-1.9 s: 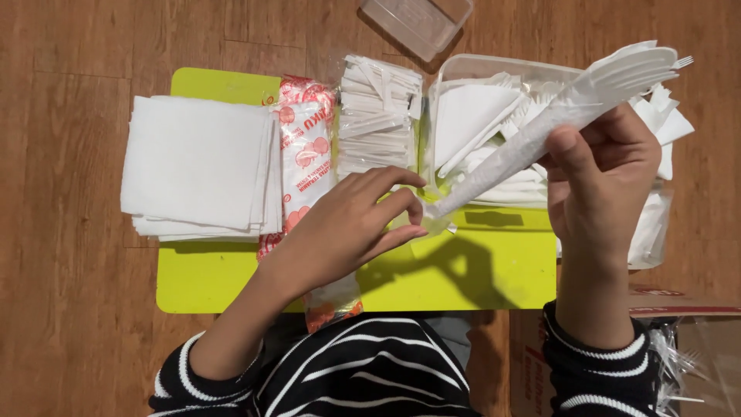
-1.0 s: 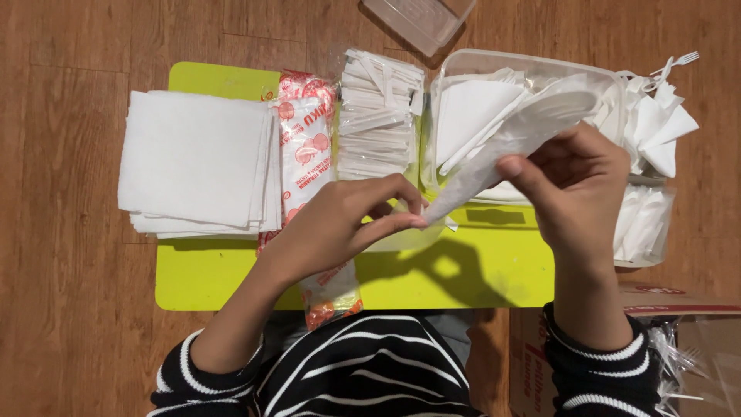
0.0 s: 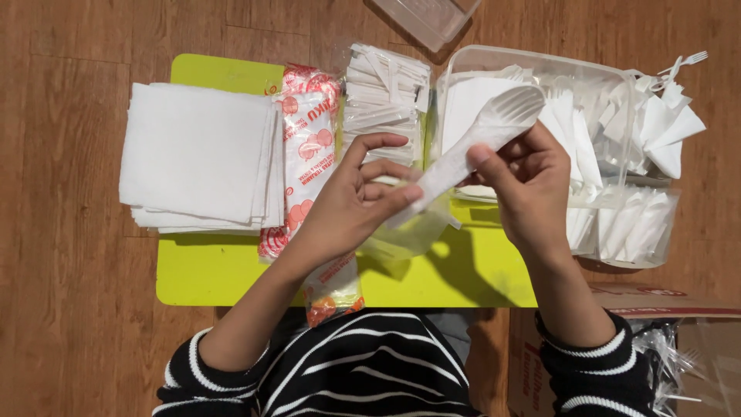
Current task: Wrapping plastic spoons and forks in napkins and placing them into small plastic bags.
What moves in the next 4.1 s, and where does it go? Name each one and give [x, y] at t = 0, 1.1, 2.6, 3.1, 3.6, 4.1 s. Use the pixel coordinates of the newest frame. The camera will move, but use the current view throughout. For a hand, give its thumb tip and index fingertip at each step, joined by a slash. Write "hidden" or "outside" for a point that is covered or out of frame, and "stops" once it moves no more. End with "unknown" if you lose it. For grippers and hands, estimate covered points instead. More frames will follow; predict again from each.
napkin-wrapped plastic spoon and fork: [465, 155] [384, 223] [348, 238] [311, 274] [305, 258] [306, 243]
small clear plastic bag: [403, 229] [381, 240] [350, 255] [311, 291] [312, 267] [316, 251]
left hand: [418, 192]/[405, 146] [417, 208]/[417, 200] [364, 238]/[376, 184] [325, 271]/[344, 231] [315, 255]/[320, 210] [313, 236]/[320, 193]
right hand: [477, 150]/[485, 136] [426, 180]/[438, 162] [414, 215]/[405, 180] [367, 261]/[373, 256] [391, 206]/[380, 198] [381, 189]/[389, 184]

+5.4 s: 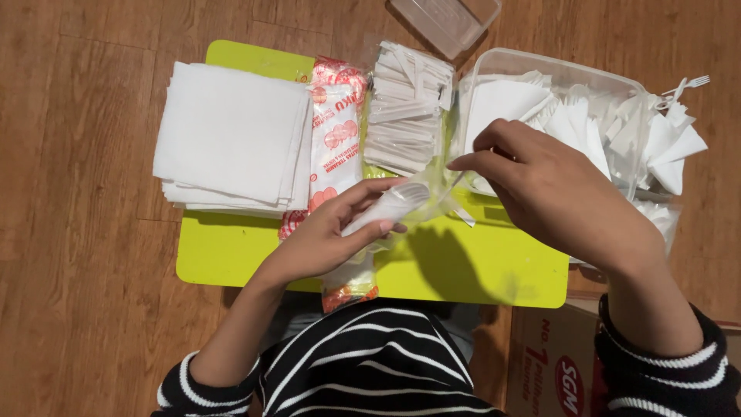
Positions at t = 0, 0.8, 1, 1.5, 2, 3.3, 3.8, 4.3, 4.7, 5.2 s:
napkin-wrapped plastic spoon and fork: [373, 218] [379, 206] [382, 202] [388, 199] [384, 193] [409, 154] [433, 183] [539, 188] [687, 212] [574, 212]
small clear plastic bag: [384, 222] [388, 214] [390, 210] [395, 206] [393, 197] [416, 160] [437, 191] [543, 197] [688, 218] [578, 216]
paper-wrapped toothpick: [454, 183] [434, 190] [425, 203] [418, 204] [412, 195] [393, 193] [429, 223] [557, 224] [687, 235] hidden
left hand: [390, 223]/[408, 185] [397, 214]/[405, 173] [400, 208]/[406, 171] [401, 204]/[413, 160] [397, 197]/[413, 152] [406, 166]/[422, 110] [433, 186]/[444, 132] [501, 239]/[498, 222] [598, 277]/[609, 270] [593, 300]/[598, 291]
right hand: [491, 174]/[461, 159] [466, 164]/[461, 161] [456, 184]/[444, 174] [453, 177]/[450, 169] [445, 184]/[440, 176] [482, 141]/[489, 143] [477, 148]/[459, 138] [604, 148]/[588, 133] [739, 186]/[732, 185] [596, 191]/[591, 186]

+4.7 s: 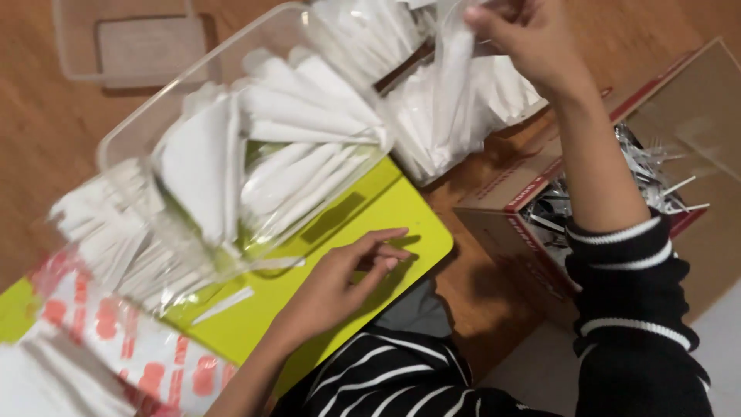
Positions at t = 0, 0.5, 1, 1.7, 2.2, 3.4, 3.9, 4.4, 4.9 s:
napkin-wrapped plastic spoon and fork: [453, 81] [417, 120] [408, 117] [415, 119] hidden hidden hidden hidden hidden
small clear plastic bag: [460, 87] [423, 120] [414, 116] [422, 118] hidden hidden hidden hidden hidden
red-and-white printed pack of plastic bags: [145, 353] [145, 353] [145, 353] [145, 353] [145, 353] [143, 374] [142, 367] [122, 396] outside
left hand: [393, 264]/[409, 234] [478, 208]/[481, 189] [425, 186]/[431, 143] [504, 311]/[508, 244] [287, 359]/[290, 355] [240, 387]/[227, 380] outside outside outside/[200, 392]
right hand: [467, 14]/[470, 10] [411, 86]/[407, 84] [414, 82]/[399, 67] [446, 17]/outside [291, 272]/[252, 284] outside [242, 415]/[230, 414] outside outside

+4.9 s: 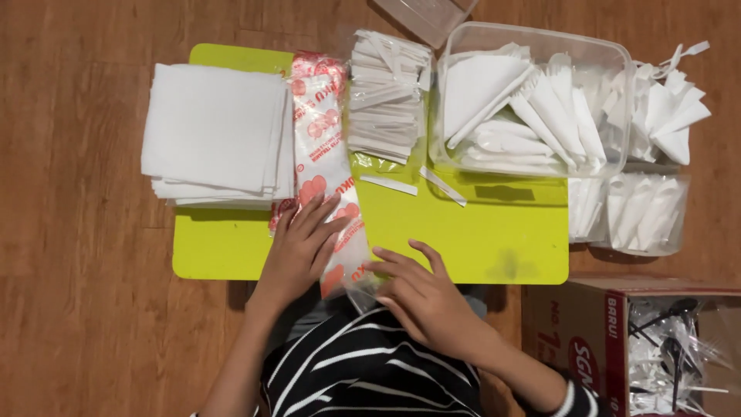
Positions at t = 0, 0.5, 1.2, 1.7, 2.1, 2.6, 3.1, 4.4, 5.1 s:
small clear plastic bag: [364, 290] [414, 214] [404, 206] [423, 215] [447, 227] [443, 278] [436, 278] [419, 213] [424, 214]
left hand: [334, 239]/[347, 221] [315, 230]/[348, 202] [348, 211]/[333, 173] [450, 208]/[444, 195] [470, 250]/[449, 234] [488, 304]/[458, 282] [471, 267]/[467, 259] [411, 187]/[403, 185] [421, 186]/[413, 187]
right hand: [380, 298]/[382, 297] [513, 163]/[507, 158] [450, 203]/[444, 183] [449, 215]/[453, 176] [456, 211]/[464, 192] [456, 272]/[460, 253] [477, 269]/[476, 261] [512, 152]/[509, 141] [540, 109]/[549, 112]

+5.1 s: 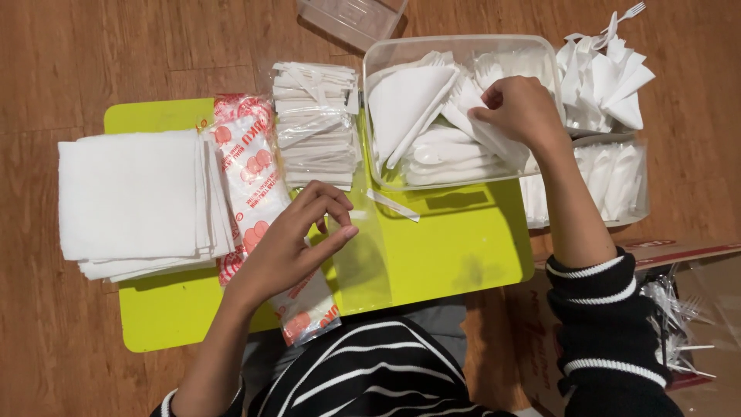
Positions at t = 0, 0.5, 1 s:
small clear plastic bag: [361, 257] [357, 285] [348, 306]
napkin-wrapped plastic spoon and fork: [492, 122] [524, 93] [397, 229]
left hand: [353, 230]/[346, 231] [372, 244]/[383, 231] [383, 261]/[379, 232]
right hand: [476, 113]/[486, 114] [516, 102]/[524, 95] [392, 240]/[396, 207]

